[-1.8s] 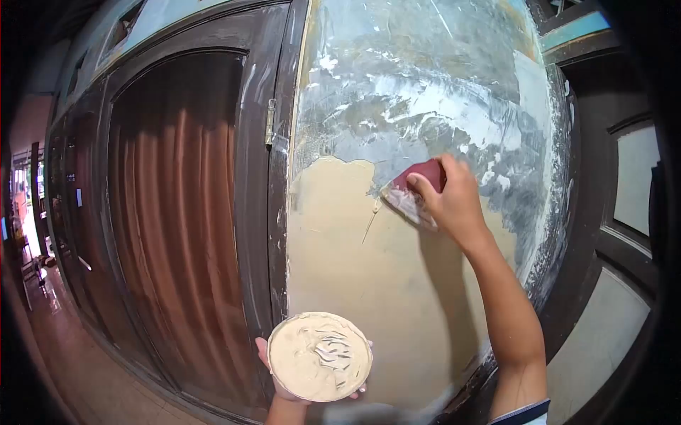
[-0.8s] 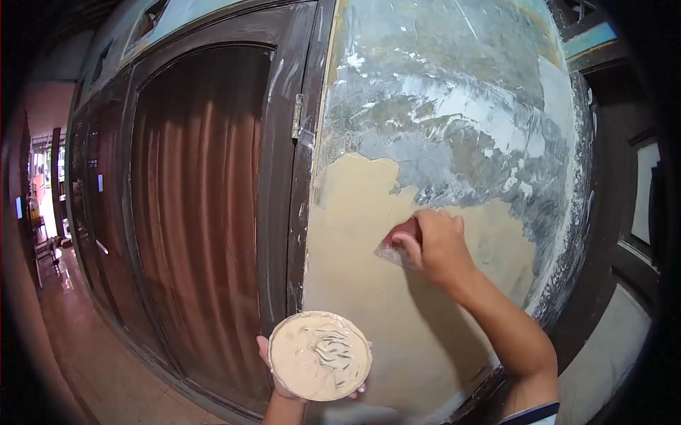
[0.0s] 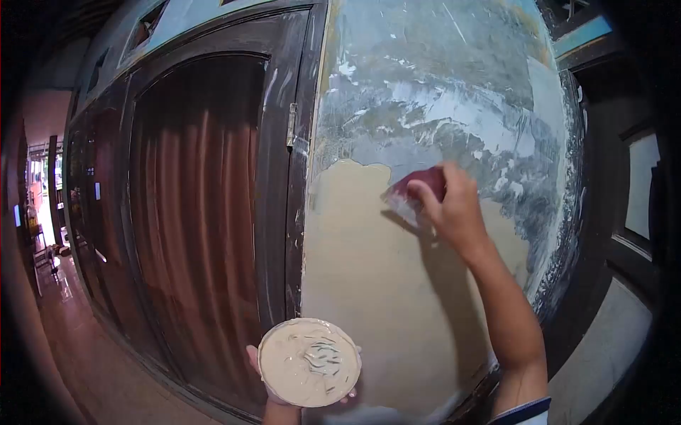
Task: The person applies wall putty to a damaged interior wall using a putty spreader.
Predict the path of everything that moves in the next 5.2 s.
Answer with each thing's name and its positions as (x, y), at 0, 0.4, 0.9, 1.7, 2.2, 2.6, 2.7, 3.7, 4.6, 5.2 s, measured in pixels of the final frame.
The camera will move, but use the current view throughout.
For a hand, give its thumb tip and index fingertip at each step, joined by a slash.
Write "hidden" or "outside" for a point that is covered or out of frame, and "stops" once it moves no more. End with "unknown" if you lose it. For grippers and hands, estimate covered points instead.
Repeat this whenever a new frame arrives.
round tub of beige putty: (309, 362) (305, 364) (313, 364) (330, 367) (351, 372) (373, 381) (371, 386) (311, 417) outside outside
red putty spreader: (414, 195) (447, 174) (441, 194) (456, 179) (467, 170) (416, 346) (413, 355) (369, 412) (379, 409) (387, 416)
left hand: (242, 341)/(323, 324) (237, 344)/(319, 327) (245, 344)/(326, 326) (261, 347)/(344, 328) (278, 355)/(367, 335) (312, 368)/(383, 351) (312, 372)/(382, 357) (267, 395)/(323, 398) (285, 398)/(339, 403) (313, 411)/(360, 418)
right hand: (410, 190)/(427, 183) (443, 161)/(459, 158) (436, 189)/(452, 185) (456, 166)/(473, 165) (462, 168)/(478, 162) (411, 330)/(415, 327) (406, 341)/(409, 338) outside/(353, 420) outside/(364, 422) outside

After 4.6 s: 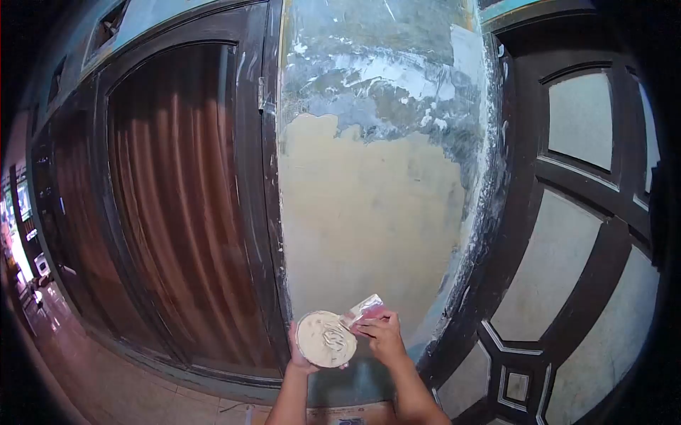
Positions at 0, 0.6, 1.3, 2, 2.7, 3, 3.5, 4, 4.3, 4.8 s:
round tub of beige putty: (326, 339) (346, 351) (381, 333) (389, 319) (382, 313) stops
red putty spreader: (365, 313) (373, 316) (444, 256) (460, 199) (456, 206) (466, 182) (463, 193) (457, 204) (455, 202) (455, 198)
left hand: (285, 320)/(330, 317) (311, 330)/(352, 329) (346, 318)/(393, 313) (350, 306)/(394, 298) (345, 300)/(385, 292) (335, 305)/(370, 286) (335, 304)/(373, 287) (337, 299)/(378, 284) (342, 298)/(385, 286) (339, 302)/(387, 290)
right hand: (368, 335)/(355, 327) (377, 332)/(369, 326) (457, 266)/(449, 259) (458, 199)/(465, 184) (456, 205)/(462, 190) (462, 186)/(471, 175) (460, 196)/(468, 183) (455, 200)/(463, 187) stops

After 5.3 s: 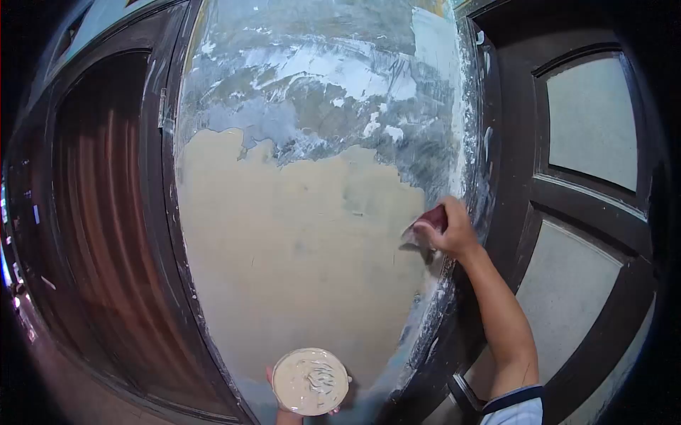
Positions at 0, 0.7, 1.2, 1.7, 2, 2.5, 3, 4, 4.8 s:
round tub of beige putty: (311, 381) (307, 383) (304, 385) (303, 388) (306, 383) (304, 345) (317, 347) (272, 330) (180, 301)
red putty spreader: (425, 228) (427, 224) (411, 264) (411, 278) (432, 201) (358, 300) (368, 299) (322, 211) (269, 120)
left hand: (265, 364)/(315, 356) (260, 365)/(314, 358) (256, 366)/(316, 358) (256, 368)/(312, 362) (257, 364)/(315, 356) (243, 329)/(321, 316) (252, 326)/(334, 314) (203, 323)/(280, 294) (126, 298)/(187, 264)
right hand: (412, 238)/(429, 221) (417, 221)/(438, 210) (407, 260)/(422, 243) (405, 272)/(418, 251) (425, 200)/(446, 187) (377, 320)/(357, 315) (383, 336)/(367, 332) (334, 208)/(337, 188) (255, 112)/(282, 96)

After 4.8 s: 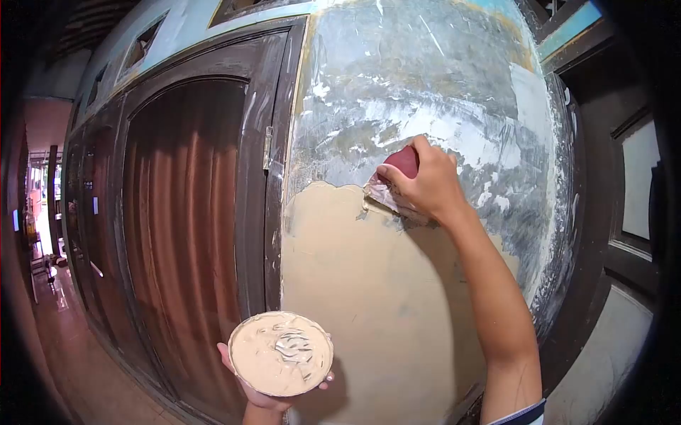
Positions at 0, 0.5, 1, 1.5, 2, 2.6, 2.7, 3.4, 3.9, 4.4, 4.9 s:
round tub of beige putty: (280, 354) (274, 341) (266, 338) (262, 342) (275, 338) (317, 333) (321, 332) (339, 338) (315, 341) (282, 337) (278, 338)
red putty spreader: (393, 183) (392, 177) (380, 194) (383, 190) (386, 208) (368, 315) (369, 319) (364, 325) (423, 187) (416, 199) (415, 196)
left hand: (214, 342)/(292, 318) (212, 326)/(288, 306) (207, 323)/(283, 304) (201, 327)/(277, 307) (212, 319)/(292, 304) (254, 306)/(334, 295) (258, 308)/(337, 295) (275, 311)/(356, 306) (251, 320)/(335, 307) (219, 320)/(298, 305) (218, 321)/(294, 305)
right hand: (381, 173)/(405, 158) (379, 173)/(406, 158) (369, 181)/(397, 164) (370, 177)/(401, 164) (401, 211)/(401, 197) (388, 346)/(363, 336) (389, 350)/(363, 340) (395, 342)/(372, 329) (414, 181)/(430, 160) (402, 200)/(424, 171) (399, 205)/(423, 174)

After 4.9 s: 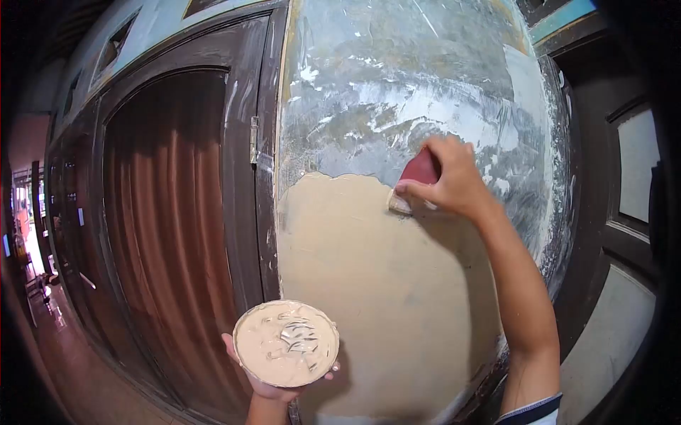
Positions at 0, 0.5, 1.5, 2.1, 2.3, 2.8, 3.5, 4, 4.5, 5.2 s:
round tub of beige putty: (285, 343) (286, 349) (271, 358) (316, 346) (333, 348) (362, 352) (298, 353) (291, 355) (278, 361) (269, 367)
red putty spreader: (416, 183) (415, 171) (414, 163) (382, 330) (393, 334) (400, 342) (439, 184) (423, 206) (436, 169) (414, 201)
left hand: (220, 332)/(297, 307) (219, 339)/(295, 312) (205, 348)/(283, 322) (246, 330)/(328, 307) (264, 331)/(345, 310) (296, 331)/(380, 318) (231, 339)/(311, 318) (224, 342)/(304, 321) (211, 351)/(289, 327) (195, 361)/(275, 329)
right hand: (400, 193)/(424, 159) (393, 179)/(422, 151) (394, 152)/(430, 138) (414, 345)/(385, 349) (425, 353)/(396, 355) (432, 353)/(409, 351) (427, 182)/(450, 161) (415, 197)/(440, 171) (422, 173)/(451, 155) (409, 193)/(439, 173)

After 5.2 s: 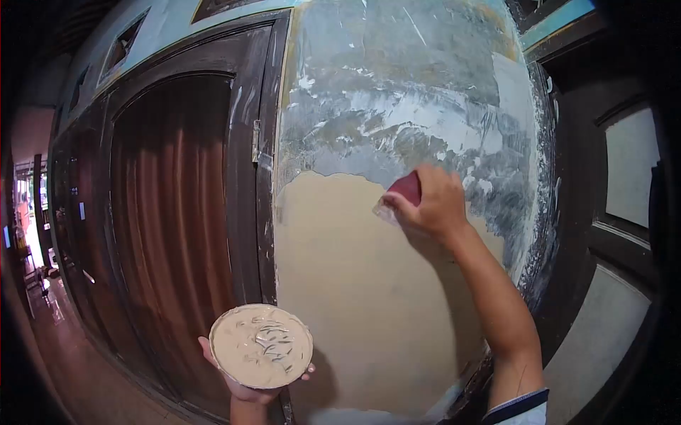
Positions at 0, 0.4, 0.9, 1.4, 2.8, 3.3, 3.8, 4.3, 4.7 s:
round tub of beige putty: (261, 346) (260, 352) (266, 355) (323, 370) (311, 424) outside outside outside outside
red putty spreader: (398, 199) (404, 187) (444, 179) (443, 252) outside outside outside (435, 380) (488, 256)
left hand: (194, 339)/(268, 311) (191, 344)/(267, 316) (197, 348)/(276, 319) (260, 356)/(334, 335) (267, 399)/(325, 406) (261, 403)/(319, 411) (267, 419)/(327, 418) (297, 422)/(362, 405) (296, 419)/(354, 395)
right hand: (394, 191)/(422, 173) (395, 185)/(423, 170) (431, 175)/(458, 164) (439, 233)/(450, 227) outside outside outside (448, 389)/(447, 382) (490, 254)/(500, 238)

